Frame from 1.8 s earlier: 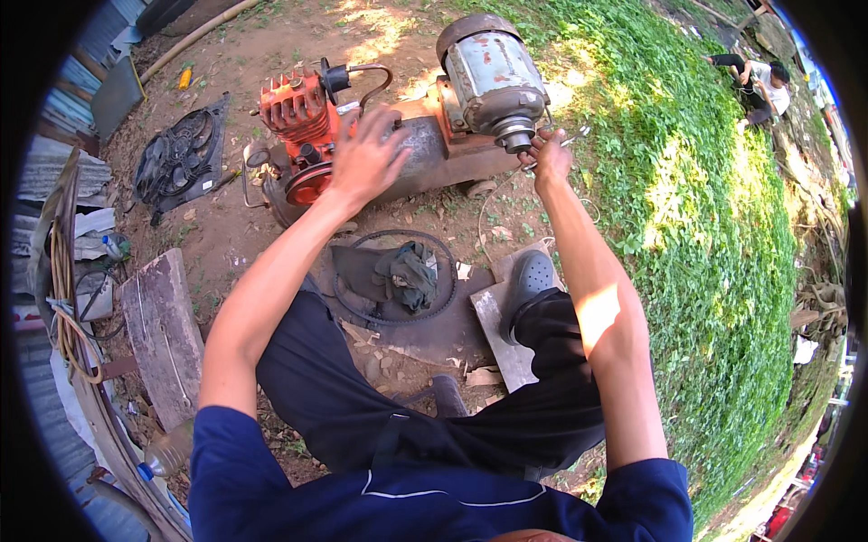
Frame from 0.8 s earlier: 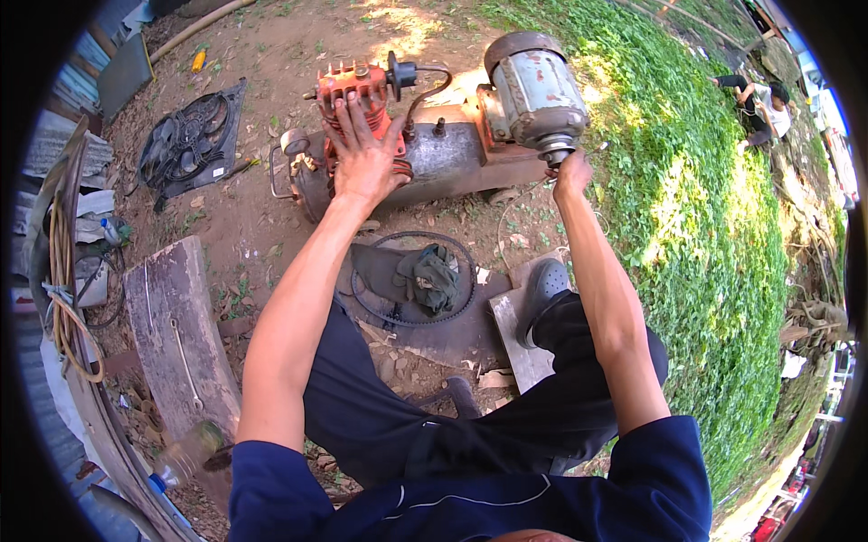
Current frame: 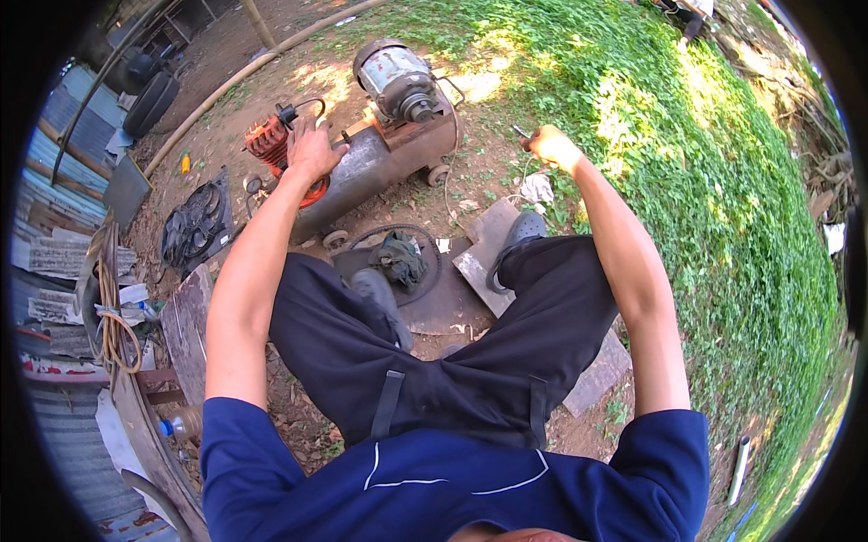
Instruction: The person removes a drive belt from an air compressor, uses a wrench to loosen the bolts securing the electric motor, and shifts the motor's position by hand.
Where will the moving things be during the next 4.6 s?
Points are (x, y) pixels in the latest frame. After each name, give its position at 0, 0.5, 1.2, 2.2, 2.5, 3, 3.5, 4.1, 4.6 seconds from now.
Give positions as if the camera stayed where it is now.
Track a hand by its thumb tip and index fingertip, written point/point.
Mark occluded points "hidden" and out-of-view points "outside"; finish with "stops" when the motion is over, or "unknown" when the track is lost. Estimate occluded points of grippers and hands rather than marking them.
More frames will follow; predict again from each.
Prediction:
silver open-ended wrench: (529, 137) (513, 123) (453, 114) (434, 103) (436, 102) (452, 94) (442, 83) (449, 93) (450, 93)
left hand: (345, 150)/(326, 126) (395, 114)/(374, 108) (409, 77)/(393, 66) (410, 76)/(391, 68) (409, 76)/(389, 71) (408, 81)/(387, 73) (408, 80)/(389, 71) (407, 88)/(390, 84) (356, 133)/(350, 135)
right hand: (520, 141)/(534, 154) (510, 126)/(519, 132) (452, 114)/(454, 120) (440, 105)/(442, 103) (444, 103)/(442, 104) (446, 91)/(457, 100) (447, 84)/(448, 92) (451, 90)/(457, 95) (452, 94)/(459, 93)

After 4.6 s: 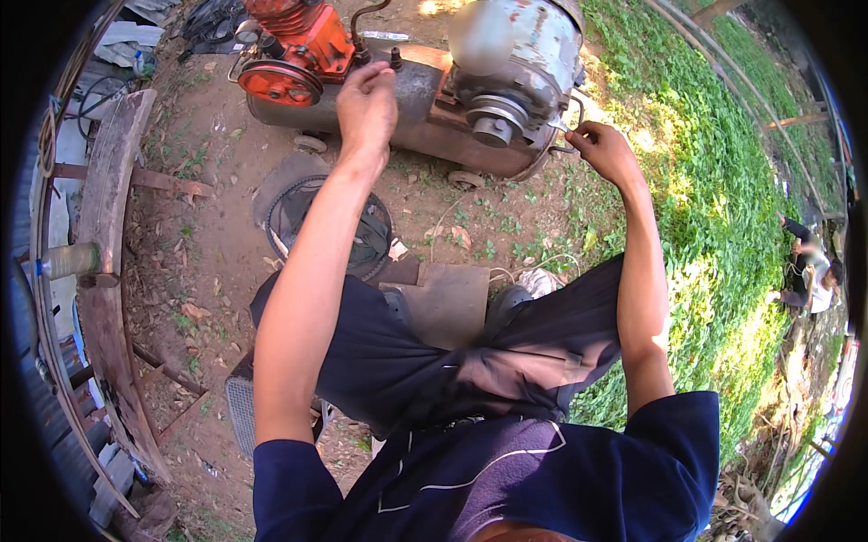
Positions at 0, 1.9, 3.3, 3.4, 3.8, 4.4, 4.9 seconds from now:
silver open-ended wrench: (570, 131) hidden (575, 144) (569, 136) (546, 126) stops
left hand: (398, 71)/(395, 65) (454, 95)/(453, 80) (468, 156)/(460, 147) (484, 182)/(482, 158) (520, 178)/(507, 128) (518, 177)/(514, 118) (516, 192)/(532, 185)
right hand: (570, 137)/(579, 141) (565, 131)/(567, 124) (572, 145)/(573, 144) (570, 140)/(569, 140) (545, 125)/(553, 133) stops

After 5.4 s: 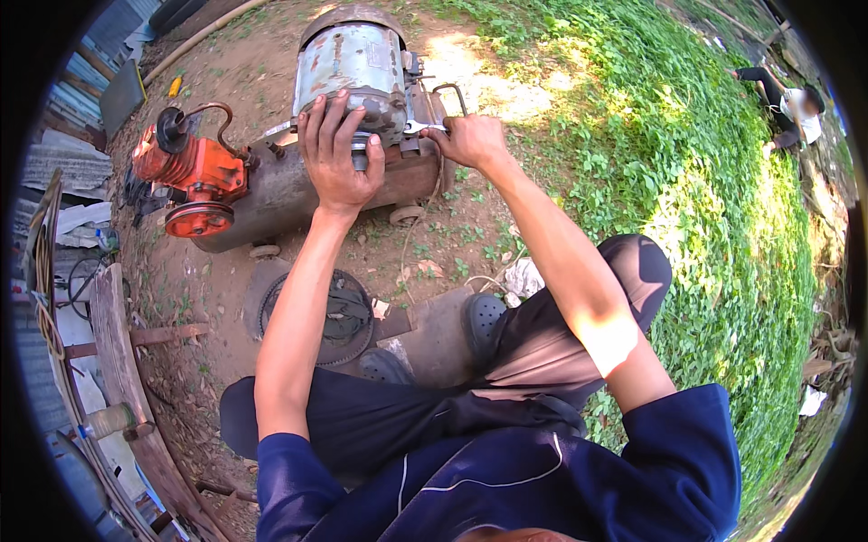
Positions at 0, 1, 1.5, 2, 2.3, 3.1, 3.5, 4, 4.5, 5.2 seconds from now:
silver open-ended wrench: (434, 129) (430, 119) (428, 129) (427, 130) (430, 130) (312, 67) (144, 292) (108, 289) (103, 311) (111, 318)
left hand: (372, 137)/(357, 110) (375, 138)/(365, 115) (372, 137)/(363, 113) (373, 136)/(364, 113) (379, 134)/(372, 112) (204, 140)/(203, 153) (123, 315)/(123, 320) (124, 328)/(114, 349) stops
right hand: (421, 137)/(451, 137) (418, 125)/(449, 117) (422, 142)/(451, 136) (420, 132)/(454, 132) (425, 131)/(457, 133) (311, 87)/(331, 88) (151, 299)/(159, 282) (114, 286)/(114, 279) (109, 306)/(105, 302) (111, 311)/(111, 304)

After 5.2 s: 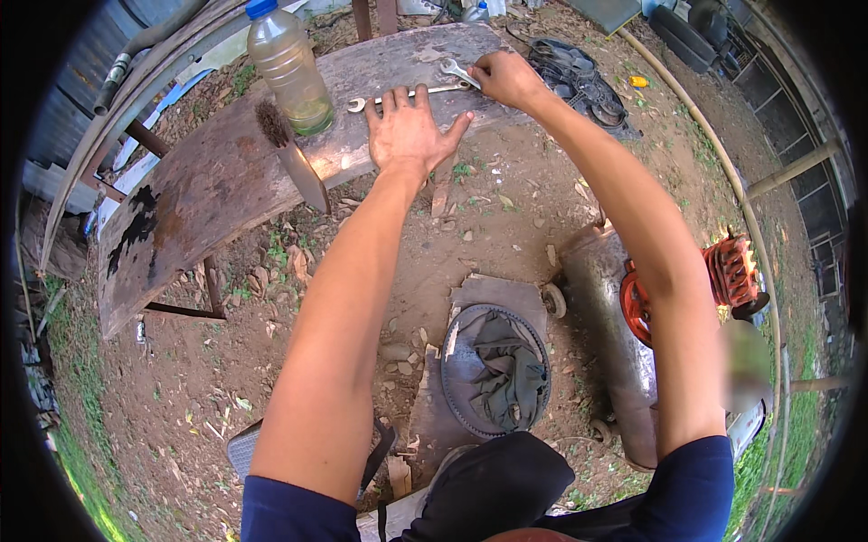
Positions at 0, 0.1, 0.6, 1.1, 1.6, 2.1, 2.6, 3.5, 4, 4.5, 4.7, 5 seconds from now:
silver open-ended wrench: (468, 77) (482, 97) (482, 97) (482, 97) hidden hidden hidden hidden hidden hidden hidden hidden
silver combination wrench: (483, 72) (483, 75) (503, 67) (719, 243) (733, 507) (682, 480) (679, 472) (688, 480) (672, 490) (668, 481) stops
left hand: (469, 117)/(417, 87) (469, 117)/(419, 87) (470, 118)/(417, 85) (458, 110)/(406, 77) (440, 102)/(402, 65) (693, 299)/(725, 275) (705, 470)/(731, 453) (687, 471)/(712, 464) (688, 472)/(711, 466) (681, 470)/(710, 468) (677, 469)/(706, 468) (674, 465)/(700, 468)
right hand: (475, 75)/(479, 72) (482, 75)/(485, 73) (512, 87)/(515, 79) (692, 240)/(674, 230) (735, 501)/(726, 498) (674, 473)/(667, 474) (666, 461)/(655, 468) (670, 473)/(657, 477) (663, 473)/(656, 471) (665, 459)/(656, 456) (668, 455)/(658, 451) (673, 458)/(660, 458)

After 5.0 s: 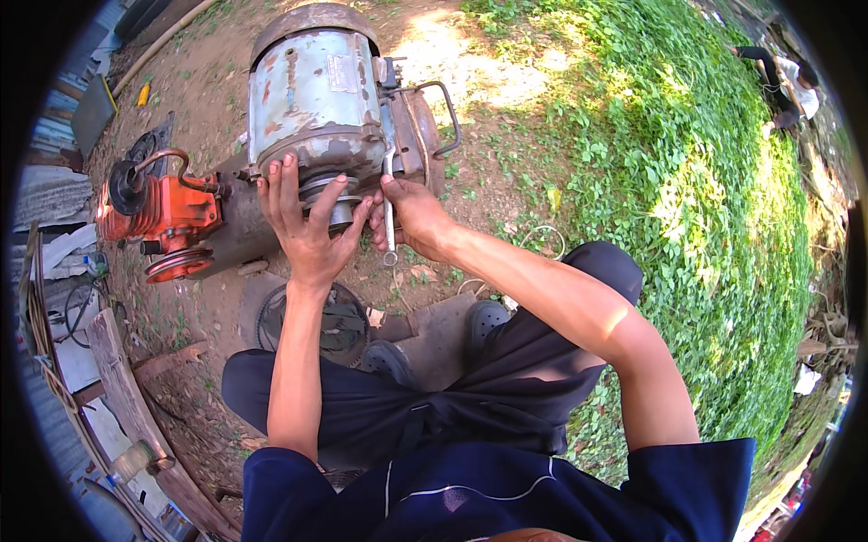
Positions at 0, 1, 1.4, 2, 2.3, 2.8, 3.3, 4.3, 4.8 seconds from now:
silver combination wrench: (389, 206) (405, 178) (406, 178) (395, 200) (426, 148) (413, 149) (421, 154) (421, 164) (421, 175)
left hand: (362, 200)/(343, 177) (357, 210)/(344, 204) (357, 208)/(338, 205) (356, 206)/(339, 201) (357, 205)/(340, 200) (360, 200)/(339, 195) (352, 191)/(339, 190) (263, 147)/(243, 127) (265, 155)/(265, 138)
right hand: (387, 173)/(375, 201) (402, 170)/(419, 210) (404, 168)/(420, 210) (396, 200)/(406, 235) (428, 152)/(448, 156) (413, 151)/(430, 152) (423, 160)/(449, 170) (424, 168)/(444, 196) (424, 173)/(438, 198)

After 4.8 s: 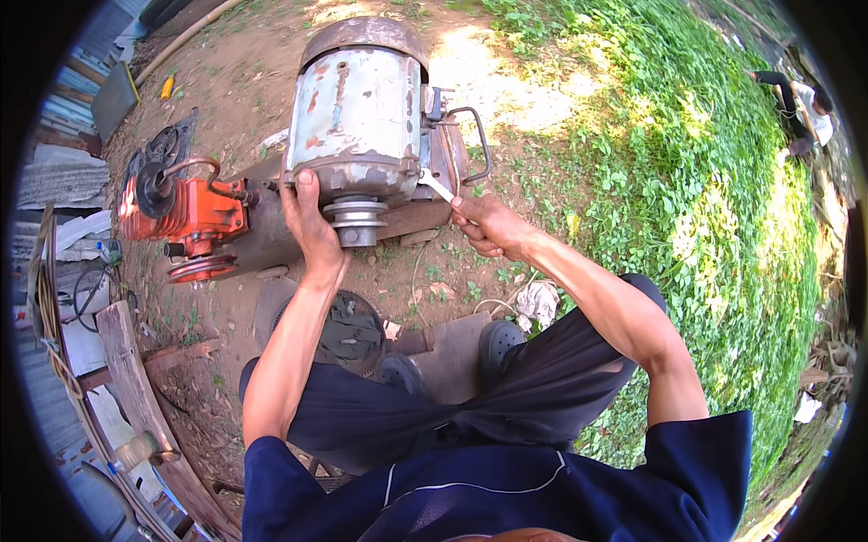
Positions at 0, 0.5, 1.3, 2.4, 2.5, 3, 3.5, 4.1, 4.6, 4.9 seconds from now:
silver combination wrench: (452, 199) (451, 195) (443, 211) (439, 203) (436, 206) (443, 198) (456, 183) (444, 148) (431, 140) (447, 135)
left hand: (304, 172)/(301, 151) (304, 169)/(297, 148) (399, 214)/(311, 159) (385, 210)/(378, 171) (382, 214)/(395, 187) (380, 223)/(381, 222) (368, 232)/(386, 221) (369, 226)/(378, 222) (379, 213)/(380, 209) (384, 209)/(385, 205)
right hand: (455, 198)/(467, 223) (448, 202)/(461, 215) (449, 218)/(456, 224) (433, 203)/(436, 230) (439, 202)/(447, 231) (437, 203)/(467, 228) (465, 180)/(501, 190) (465, 66)/(460, 78) (442, 52)/(432, 73) (451, 116)/(465, 101)

